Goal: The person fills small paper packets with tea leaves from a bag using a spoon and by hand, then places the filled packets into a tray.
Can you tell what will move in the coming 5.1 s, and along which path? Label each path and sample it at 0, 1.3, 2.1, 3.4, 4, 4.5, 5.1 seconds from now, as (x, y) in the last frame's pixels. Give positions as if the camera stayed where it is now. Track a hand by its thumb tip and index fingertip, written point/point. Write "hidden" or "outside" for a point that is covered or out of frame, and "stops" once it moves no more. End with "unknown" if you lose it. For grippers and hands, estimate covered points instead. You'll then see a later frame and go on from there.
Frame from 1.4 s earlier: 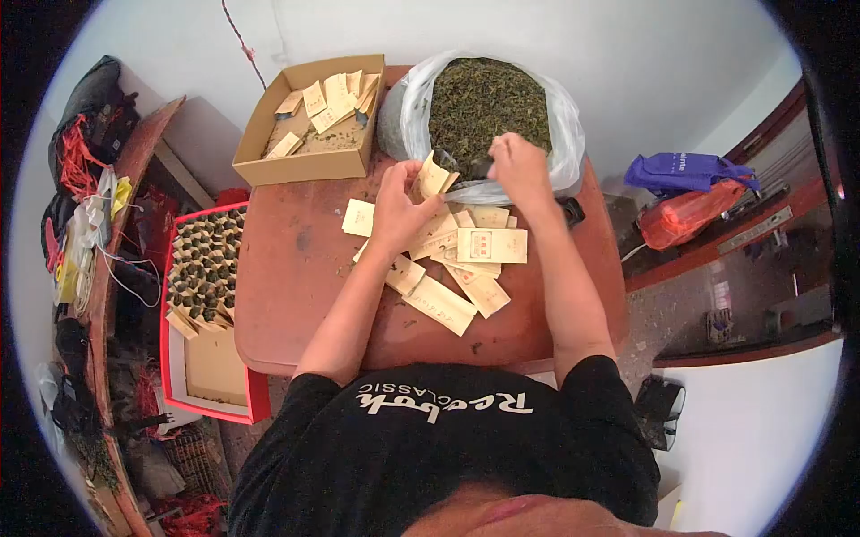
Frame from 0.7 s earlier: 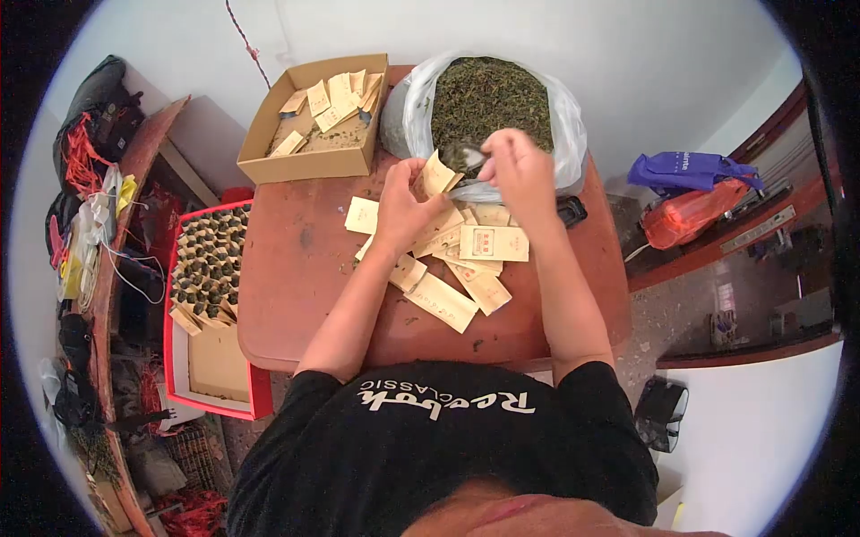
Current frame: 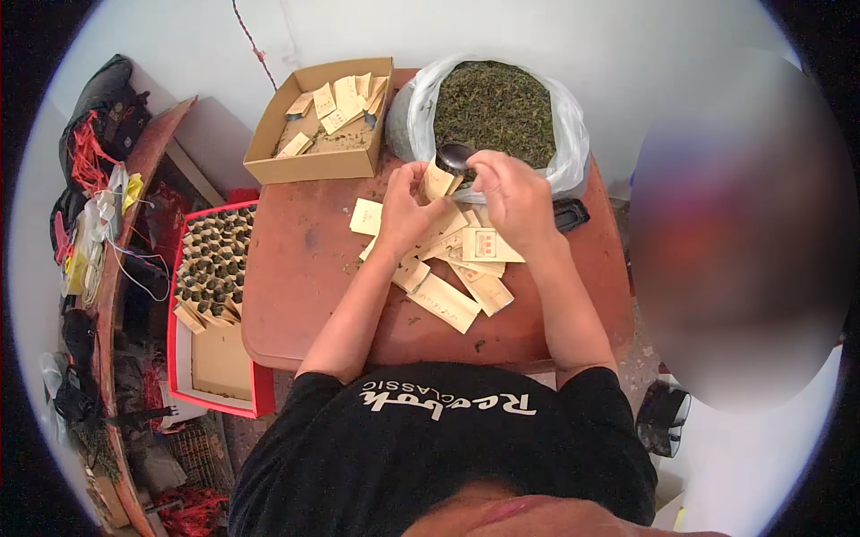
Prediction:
metal spoon: (458, 157) (580, 191) (575, 198) (559, 199) (562, 202) (559, 204) (535, 223)
kraft paper packet: (439, 180) (184, 327) (198, 316) hidden hidden hidden hidden
kraft paper packet: (492, 246) (492, 246) (492, 246) (492, 246) (512, 244) (494, 223) (499, 220)
left hand: (448, 201)/(429, 170) (199, 331)/(184, 327) (208, 319)/(194, 319) (512, 373)/(527, 361) (501, 261)/(524, 225) (491, 241)/(502, 195) (493, 238)/(501, 203)
right hand: (479, 172)/(477, 161) (616, 199)/(609, 192) (612, 202)/(605, 197) (593, 203)/(583, 196) (589, 207)/(580, 201) (604, 222)/(591, 212) (567, 228)/(550, 226)

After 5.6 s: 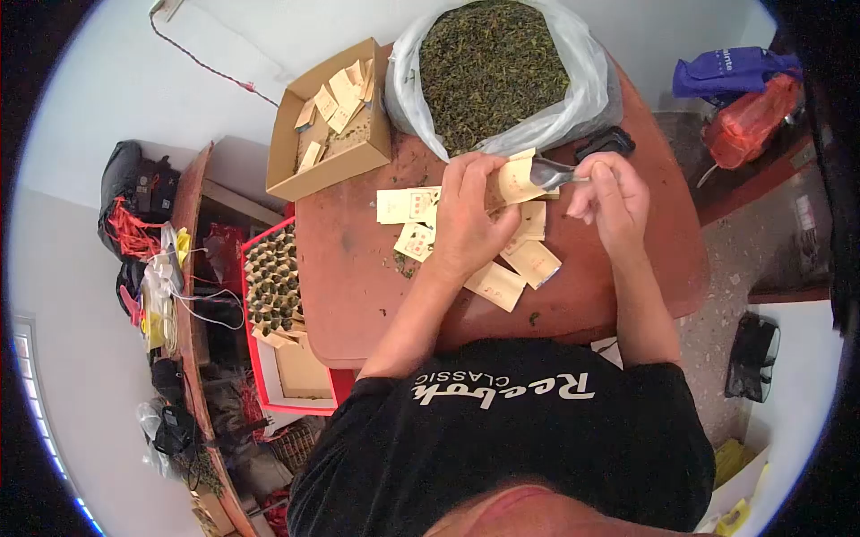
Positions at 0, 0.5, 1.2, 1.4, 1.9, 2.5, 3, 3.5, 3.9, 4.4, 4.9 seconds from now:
metal spoon: (551, 175) (531, 170) (500, 133) (502, 126) (483, 119) (474, 104) (464, 101) (485, 117) (487, 92) (454, 128) (491, 123)
kraft paper packet: (513, 181) (493, 178) (458, 168) (445, 165) (436, 149) (448, 137) (449, 140) (448, 141) stops
left hand: (505, 202)/(498, 161) (486, 201)/(470, 164) (460, 187)/(434, 163) (449, 184)/(423, 158) (442, 169)/(415, 147) (449, 159)/(422, 138) (450, 163)/(425, 141) (455, 162)/(427, 142) stops
right hand: (599, 165)/(579, 172) (585, 155)/(564, 164) (549, 101)/(535, 115) (522, 89)/(523, 106) (488, 79)/(485, 95) (500, 65)/(493, 83) (481, 81)/(482, 86) (490, 76)/(491, 91) (509, 63)/(500, 75) (462, 120)/(458, 120) (496, 85)/(505, 100)

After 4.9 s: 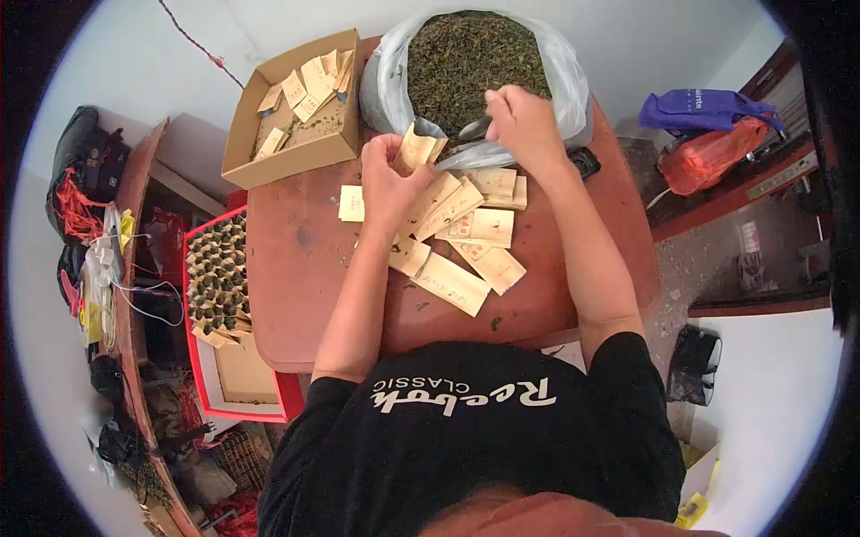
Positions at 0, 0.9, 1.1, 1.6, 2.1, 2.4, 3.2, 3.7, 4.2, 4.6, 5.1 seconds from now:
metal spoon: (474, 130) (448, 124) (433, 126) (468, 129) (466, 107) (437, 130) (562, 132) (555, 138) (543, 147) (531, 153) (529, 154)
kraft paper packet: (419, 148) (422, 148) (420, 148) (423, 149) (421, 148) (421, 151) (285, 210) (237, 343) (250, 328) stops
left hand: (429, 165)/(404, 147) (426, 168)/(404, 143) (431, 168)/(406, 143) (431, 170)/(405, 143) (430, 169)/(403, 143) (431, 168)/(403, 142) (302, 229)/(274, 209) (250, 344)/(233, 346) (261, 324)/(243, 331) (268, 329)/(254, 330) (264, 329)/(253, 327)
right hand: (488, 94)/(491, 110) (471, 110)/(465, 115) (455, 133)/(452, 125) (481, 106)/(484, 111) (497, 87)/(486, 97) (464, 126)/(460, 125) (603, 144)/(592, 134) (596, 148)/(587, 137) (585, 148)/(575, 141) (575, 150)/(565, 145) (573, 151)/(561, 145)

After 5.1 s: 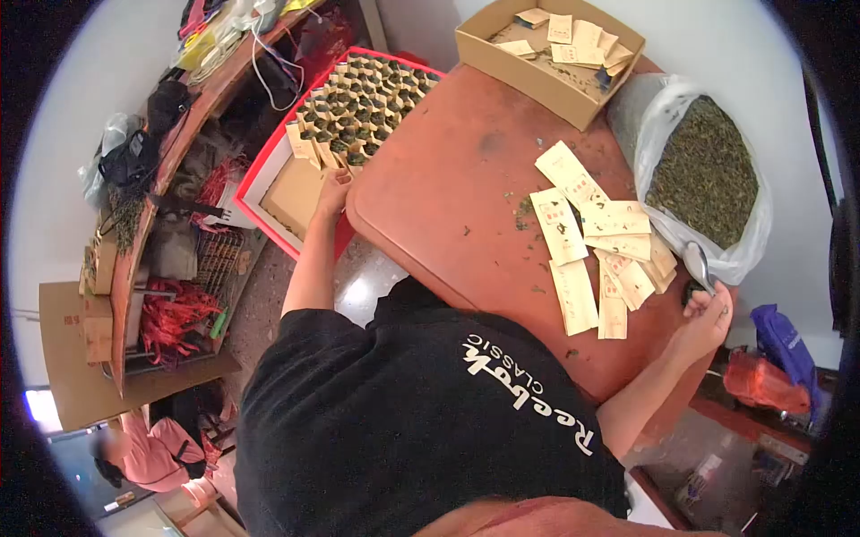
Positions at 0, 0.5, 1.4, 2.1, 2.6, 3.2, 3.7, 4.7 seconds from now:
metal spoon: (697, 264) (698, 264) (695, 267) (674, 283) (673, 277) (678, 261) (734, 253) (723, 216)
kraft paper packet: (615, 219) (615, 219) (609, 220) (630, 245) (625, 234) (614, 218) (623, 199) (640, 184)
left hand: (357, 178)/(346, 168) (409, 147)/(404, 125) (608, 248)/(630, 201) (626, 260)/(659, 238) (624, 253)/(650, 230) (622, 241)/(638, 210) (626, 225)/(636, 194) (642, 207)/(645, 173)
right hand: (724, 294)/(718, 281) (722, 293)/(716, 281) (716, 295)/(706, 283) (691, 294)/(680, 287) (696, 294)/(682, 286) (710, 289)/(694, 281) (755, 260)/(745, 261) (753, 222)/(739, 219)

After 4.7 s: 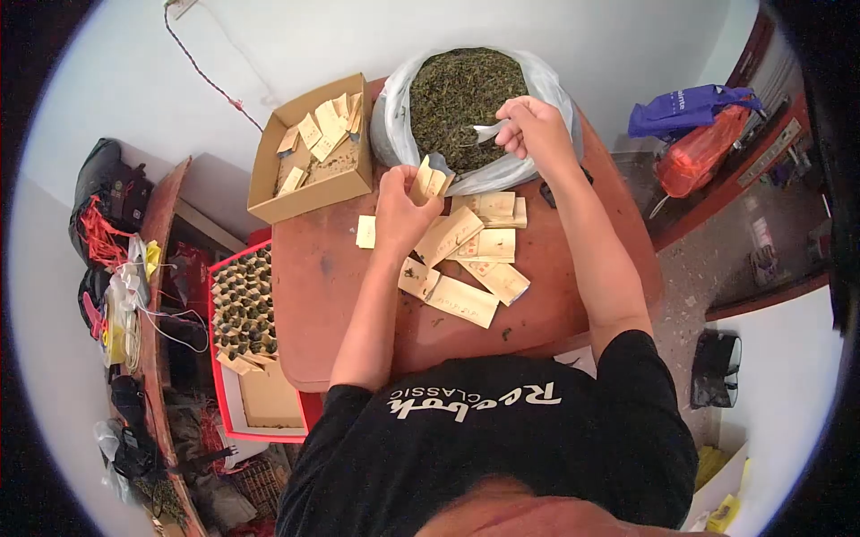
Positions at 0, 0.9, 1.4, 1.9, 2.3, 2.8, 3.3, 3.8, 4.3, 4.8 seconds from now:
metal spoon: (486, 132) (472, 119) (484, 110) (495, 104) (488, 116) (485, 137) (486, 129) (445, 160) (491, 150) (478, 145)
right hand: (509, 103)/(500, 116) (493, 97)/(485, 101) (458, 105)/(445, 102) (503, 96)/(505, 99) (503, 101)/(503, 102) (500, 113)/(489, 122) (508, 108)/(494, 115) (455, 151)/(451, 146) (499, 115)/(506, 123) (499, 121)/(489, 129)

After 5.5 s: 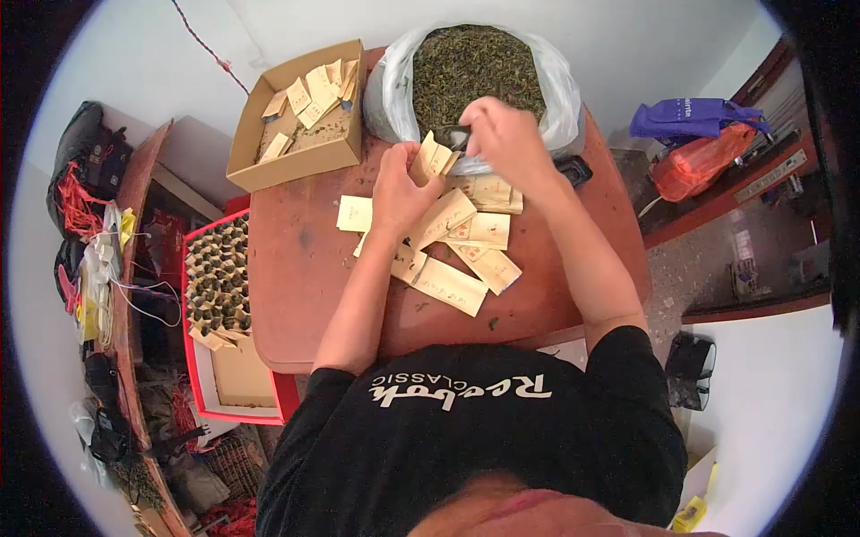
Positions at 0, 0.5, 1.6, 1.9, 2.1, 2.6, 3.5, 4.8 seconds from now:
metal spoon: (456, 137) (472, 121) (459, 135) (448, 152) (444, 137) (466, 117) (560, 160) (549, 171)
kraft paper packet: (433, 160) (426, 163) (425, 165) (425, 166) (424, 164) (417, 162) (230, 344) hidden
left hand: (438, 177)/(417, 150) (434, 179)/(415, 154) (430, 182)/(412, 154) (431, 183)/(414, 155) (430, 182)/(410, 154) (421, 177)/(405, 152) (242, 347)/(223, 344) (231, 346)/(212, 343)
right hand: (472, 116)/(467, 120) (491, 104)/(495, 109) (492, 111)/(486, 123) (455, 141)/(460, 138) (463, 137)/(467, 134) (506, 120)/(498, 114) (603, 161)/(592, 157) (590, 167)/(580, 165)

